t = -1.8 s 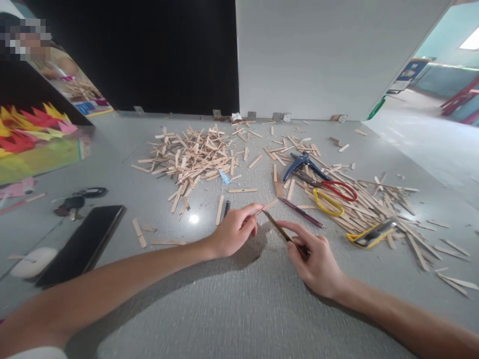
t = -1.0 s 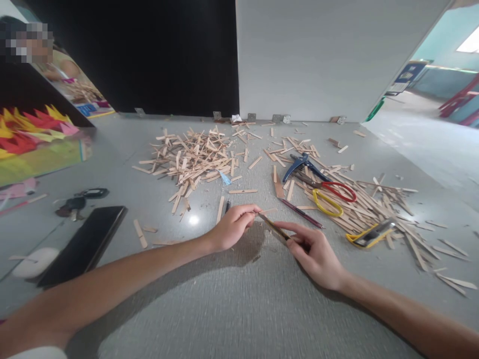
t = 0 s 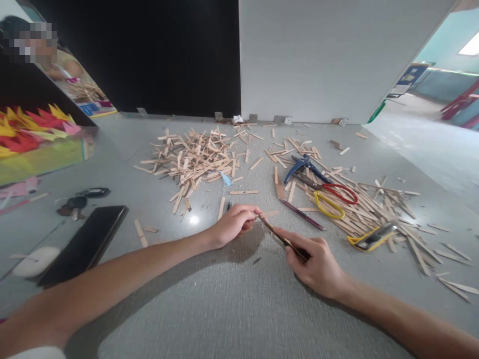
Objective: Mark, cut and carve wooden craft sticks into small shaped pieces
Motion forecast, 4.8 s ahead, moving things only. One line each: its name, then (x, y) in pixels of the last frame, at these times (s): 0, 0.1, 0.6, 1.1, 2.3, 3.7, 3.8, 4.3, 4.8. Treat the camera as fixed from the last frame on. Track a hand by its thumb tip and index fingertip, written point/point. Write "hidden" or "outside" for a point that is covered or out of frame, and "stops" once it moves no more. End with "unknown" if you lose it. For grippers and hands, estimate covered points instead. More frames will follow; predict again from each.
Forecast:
left hand: (258, 218)/(263, 224) (258, 217)/(263, 223) (258, 208)/(260, 221) (261, 211)/(259, 222) (258, 217)/(260, 221) (259, 214)/(258, 224) (260, 215)/(257, 225) (259, 216)/(258, 217) (260, 209)/(257, 216)
right hand: (287, 248)/(269, 232) (288, 247)/(269, 231) (287, 244)/(269, 230) (287, 241)/(270, 226) (286, 241)/(269, 227) (289, 241)/(270, 225) (289, 241)/(270, 226) (293, 237)/(275, 224) (293, 237)/(276, 224)

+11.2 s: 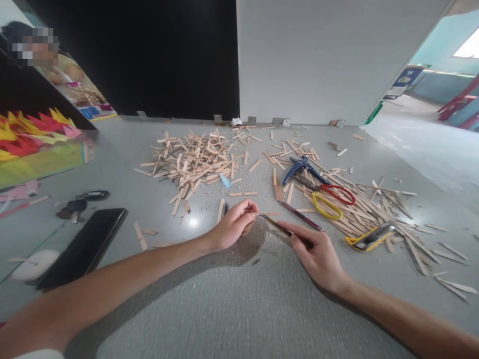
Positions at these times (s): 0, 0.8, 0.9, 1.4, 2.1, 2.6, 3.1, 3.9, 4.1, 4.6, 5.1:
notched wooden craft stick: (264, 214) (264, 215) (264, 215) (263, 215) (265, 218) (268, 230) (270, 227) (271, 233) stops
left hand: (259, 214)/(254, 216) (259, 215)/(255, 217) (260, 215)/(255, 217) (259, 215)/(253, 216) (263, 218)/(256, 217) (270, 227)/(265, 229) (263, 219)/(262, 217) (265, 228)/(266, 229) (262, 227)/(265, 231) (259, 229)/(263, 236) (255, 228)/(263, 228)
right hand: (292, 237)/(273, 226) (290, 238)/(272, 227) (290, 237)/(272, 227) (290, 238)/(271, 228) (290, 231)/(279, 217) (275, 240)/(277, 249) (278, 235)/(292, 250) (278, 236)/(292, 250) (277, 237)/(292, 250) (276, 241)/(290, 255) (272, 240)/(288, 253)

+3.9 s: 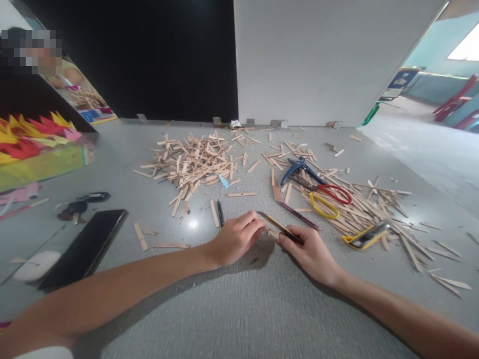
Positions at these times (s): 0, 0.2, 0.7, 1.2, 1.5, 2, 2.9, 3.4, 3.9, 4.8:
slim yellow and black utility knife: (283, 229) (283, 230) (281, 233) (280, 233) (280, 233) (286, 226) (283, 234) (306, 224) (379, 281) (332, 277)
notched wooden craft stick: (269, 232) (271, 234) (271, 233) (269, 233) (267, 232) (269, 227) (263, 224) (260, 202) (255, 191) (267, 199)
black pen: (221, 214) (221, 214) (221, 214) (221, 214) (221, 214) (221, 214) (230, 224) hidden hidden (222, 225)
left hand: (263, 227)/(264, 229) (261, 227)/(263, 230) (258, 229)/(261, 235) (254, 228)/(261, 228) (252, 225)/(257, 228) (260, 224)/(253, 235) (279, 236)/(279, 239) (270, 221)/(269, 230) (258, 207)/(269, 200) (268, 235)/(275, 193)
right hand: (276, 236)/(290, 249) (275, 236)/(290, 249) (274, 240)/(288, 254) (270, 239)/(286, 252) (272, 239)/(289, 253) (275, 231)/(287, 245) (274, 239)/(284, 254) (287, 259)/(291, 220) (306, 215)/(290, 209) (288, 226)/(287, 241)

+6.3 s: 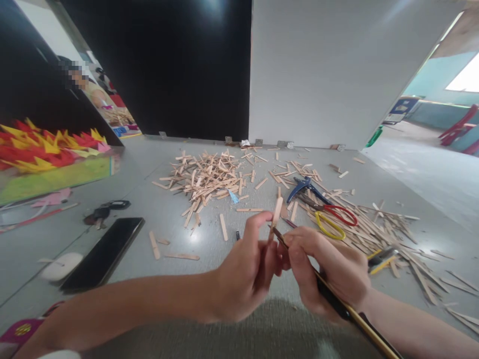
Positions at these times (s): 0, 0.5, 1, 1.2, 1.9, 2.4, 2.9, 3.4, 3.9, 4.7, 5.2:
slim yellow and black utility knife: (329, 292) (341, 287) (334, 280) (340, 287) (333, 299) (331, 284) (329, 291) (339, 261) (380, 280) (375, 251) (374, 264)
notched wooden craft stick: (275, 218) (277, 221) (273, 220) (273, 219) (277, 222) (273, 220) (273, 221) (274, 216) (281, 230) stops
left hand: (282, 248)/(284, 220) (281, 257)/(281, 221) (278, 249)/(277, 219) (278, 254)/(276, 219) (278, 256)/(281, 218) (274, 249)/(273, 217) (273, 248)/(272, 219) (274, 242)/(274, 215) (278, 221)/(268, 242) (279, 231)/(283, 248) (276, 233)/(289, 239)
right hand: (290, 247)/(279, 263) (293, 229)/(287, 260) (291, 227)/(285, 256) (293, 233)/(286, 254) (288, 246)/(285, 263) (295, 233)/(286, 259) (289, 236)/(287, 263) (297, 219)/(294, 248) (315, 218)/(310, 246) (311, 237)/(291, 233) (310, 254)/(289, 240)

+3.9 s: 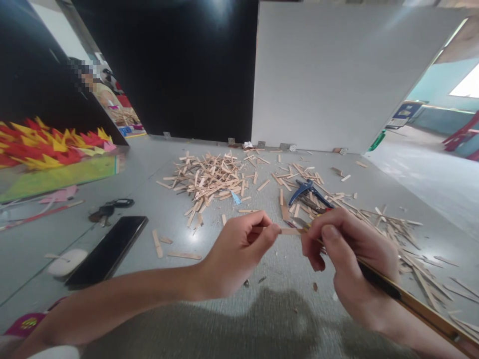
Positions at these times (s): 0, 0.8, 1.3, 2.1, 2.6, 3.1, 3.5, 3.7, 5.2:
slim yellow and black utility knife: (383, 282) (379, 253) (378, 266) (385, 262) (380, 277) (373, 284) (375, 284) (375, 285) (360, 243)
notched wooden craft stick: (284, 231) (283, 233) (285, 232) (281, 245) (280, 252) (280, 254) (279, 254) (279, 254) (265, 222)
left hand: (281, 222)/(270, 243) (283, 232)/(286, 249) (279, 234)/(292, 240) (288, 227)/(273, 231) (280, 221)/(281, 235) (283, 228)/(280, 234) (281, 226)/(280, 233) (282, 227)/(280, 230) (269, 217)/(273, 215)
right hand: (319, 220)/(314, 247) (314, 238)/(294, 234) (314, 255)/(293, 240) (328, 262)/(301, 250) (333, 277)/(297, 252) (323, 280)/(287, 259) (322, 279)/(288, 262) (322, 282)/(288, 265) (315, 222)/(295, 229)

